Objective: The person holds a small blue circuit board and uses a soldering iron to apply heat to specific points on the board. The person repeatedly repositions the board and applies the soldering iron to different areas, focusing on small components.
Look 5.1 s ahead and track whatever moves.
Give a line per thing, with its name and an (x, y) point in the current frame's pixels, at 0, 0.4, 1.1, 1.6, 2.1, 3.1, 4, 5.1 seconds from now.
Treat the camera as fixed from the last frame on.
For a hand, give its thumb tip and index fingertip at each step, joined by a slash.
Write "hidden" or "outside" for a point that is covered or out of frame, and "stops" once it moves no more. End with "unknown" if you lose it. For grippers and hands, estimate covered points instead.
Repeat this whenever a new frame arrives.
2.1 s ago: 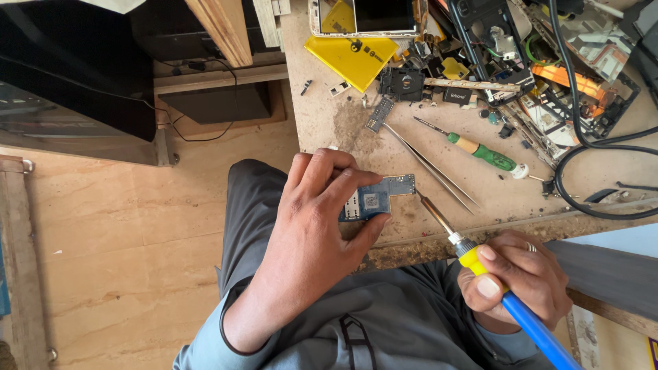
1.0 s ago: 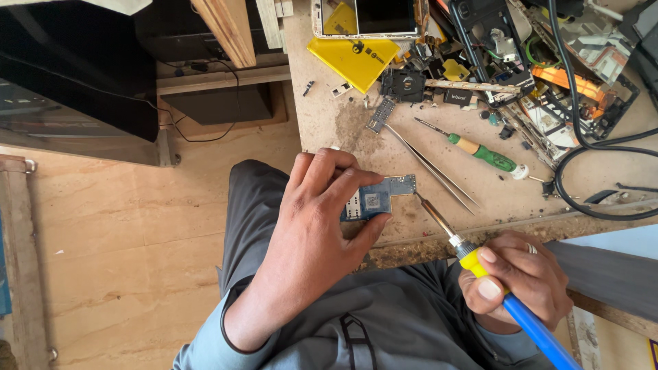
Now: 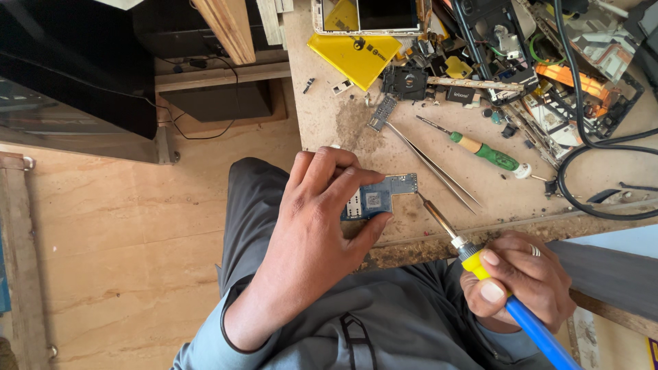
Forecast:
right hand: (498, 276)/(503, 255) (501, 280)/(507, 256) (499, 278)/(504, 259) (496, 274)/(502, 253) (498, 278)/(505, 257) (494, 269)/(502, 245) stops

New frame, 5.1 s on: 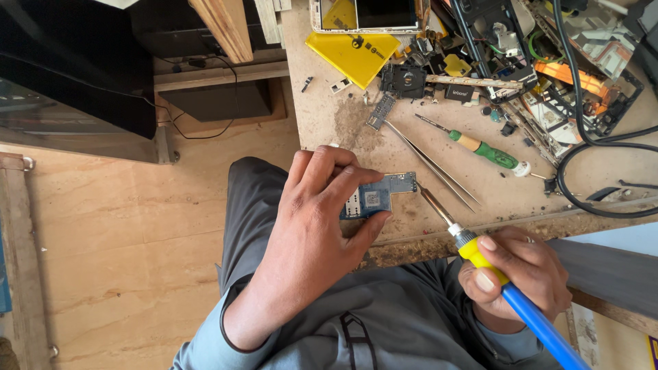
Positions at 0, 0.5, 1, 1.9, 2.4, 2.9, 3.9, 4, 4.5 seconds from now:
blue and yellow soldering iron: (480, 258) (480, 257) (480, 257) (505, 254) (514, 255) (520, 256) (489, 253) (489, 256) (480, 259)
left hand: (381, 218)/(375, 178) (381, 219)/(375, 179) (381, 218)/(374, 178) (388, 222)/(378, 180) (422, 301)/(417, 274) (407, 292)/(403, 272) (373, 218)/(365, 182) stops
right hand: (492, 266)/(501, 239) (492, 265)/(499, 237) (492, 263)/(500, 238) (508, 270)/(523, 234) (500, 279)/(525, 231) (527, 296)/(531, 228) (504, 271)/(508, 236) (502, 274)/(506, 238) (486, 269)/(493, 235)

